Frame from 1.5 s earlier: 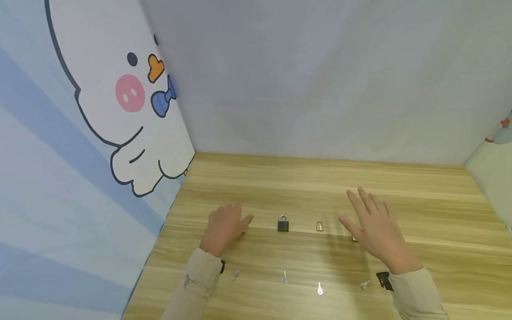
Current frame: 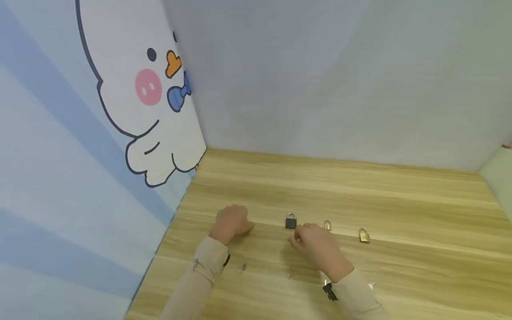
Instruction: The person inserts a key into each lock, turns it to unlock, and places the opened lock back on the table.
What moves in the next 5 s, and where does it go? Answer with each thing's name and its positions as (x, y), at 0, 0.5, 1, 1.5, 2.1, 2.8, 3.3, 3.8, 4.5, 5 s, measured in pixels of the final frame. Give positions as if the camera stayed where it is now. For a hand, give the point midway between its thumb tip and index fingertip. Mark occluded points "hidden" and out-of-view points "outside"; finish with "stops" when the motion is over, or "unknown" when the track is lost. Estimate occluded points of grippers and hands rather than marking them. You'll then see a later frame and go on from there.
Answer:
silver key: (242, 268) (242, 268) (243, 264) (243, 260) (259, 244) (264, 236) stops
left hand: (244, 221) (240, 223) (241, 224) (242, 224) (252, 221) (259, 222) stops
right hand: (288, 236) (247, 257) (240, 260) (242, 256) (258, 240) (263, 233) stops

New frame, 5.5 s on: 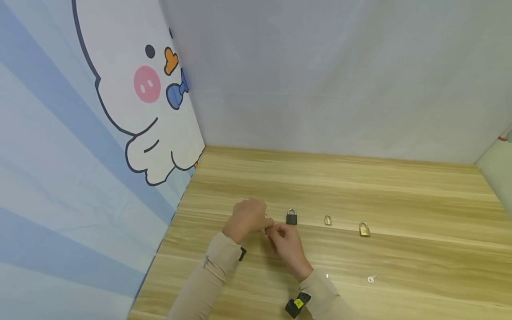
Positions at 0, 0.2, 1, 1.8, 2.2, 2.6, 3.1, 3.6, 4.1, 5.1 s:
brass padlock: (266, 218) (267, 218) (273, 214) (263, 218) (258, 225) (253, 232) hidden hidden hidden hidden
silver key: (266, 231) (266, 232) hidden (262, 230) (256, 237) (247, 245) (247, 243) hidden hidden hidden
left hand: (261, 219) (262, 219) (263, 216) (258, 219) (253, 224) (245, 229) (250, 226) (283, 217) (288, 218) (291, 216)
right hand: (264, 228) (264, 227) (264, 223) (280, 222) (305, 221) (326, 226) (331, 229) (327, 234) (326, 237) (290, 265)

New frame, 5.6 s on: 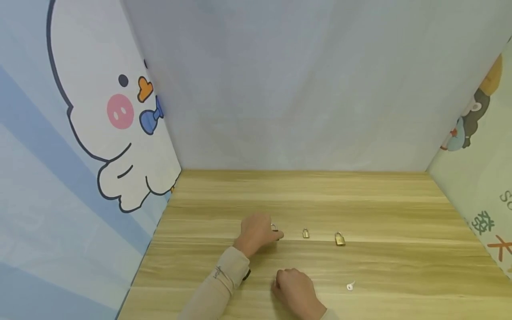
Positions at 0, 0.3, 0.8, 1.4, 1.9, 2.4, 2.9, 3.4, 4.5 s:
silver key: (275, 284) (274, 284) (273, 284) (277, 266) (278, 250) (277, 245) (277, 242) (276, 243) hidden
right hand: (275, 280) (274, 279) (270, 281) (273, 261) (274, 245) (275, 240) (272, 240) (270, 240) (267, 238)

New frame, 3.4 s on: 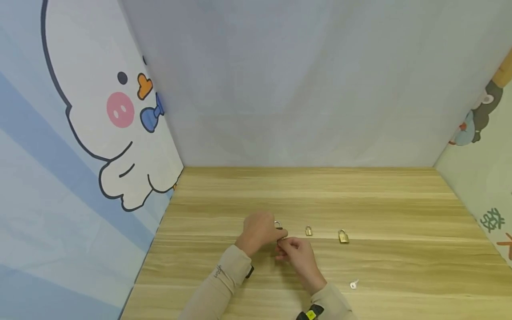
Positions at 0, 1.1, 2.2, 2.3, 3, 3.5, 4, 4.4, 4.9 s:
black padlock: (278, 228) (277, 226) (270, 236) (270, 238) (270, 239) (268, 237) (267, 240) (268, 238) (265, 236)
left hand: (272, 228) (270, 228) (263, 236) (262, 237) stops
right hand: (273, 238) (270, 236) (285, 234) (285, 233) (279, 235) (279, 239) (281, 240) (284, 238) (290, 233)

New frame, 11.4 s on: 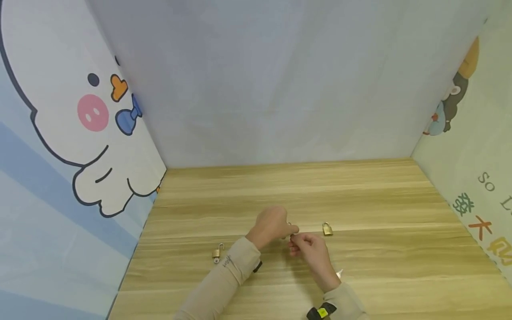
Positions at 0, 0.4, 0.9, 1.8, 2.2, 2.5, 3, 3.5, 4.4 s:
small brass padlock: (290, 225) (290, 225) (289, 223) (284, 232) (285, 235) (287, 237) stops
left hand: (283, 225) (283, 225) (283, 224) (275, 228) (275, 232) (277, 234) (278, 233) (277, 233) (282, 236)
right hand: (286, 234) (286, 233) (284, 232) (294, 231) (289, 228) (289, 230) (289, 233) (294, 232) (315, 234)

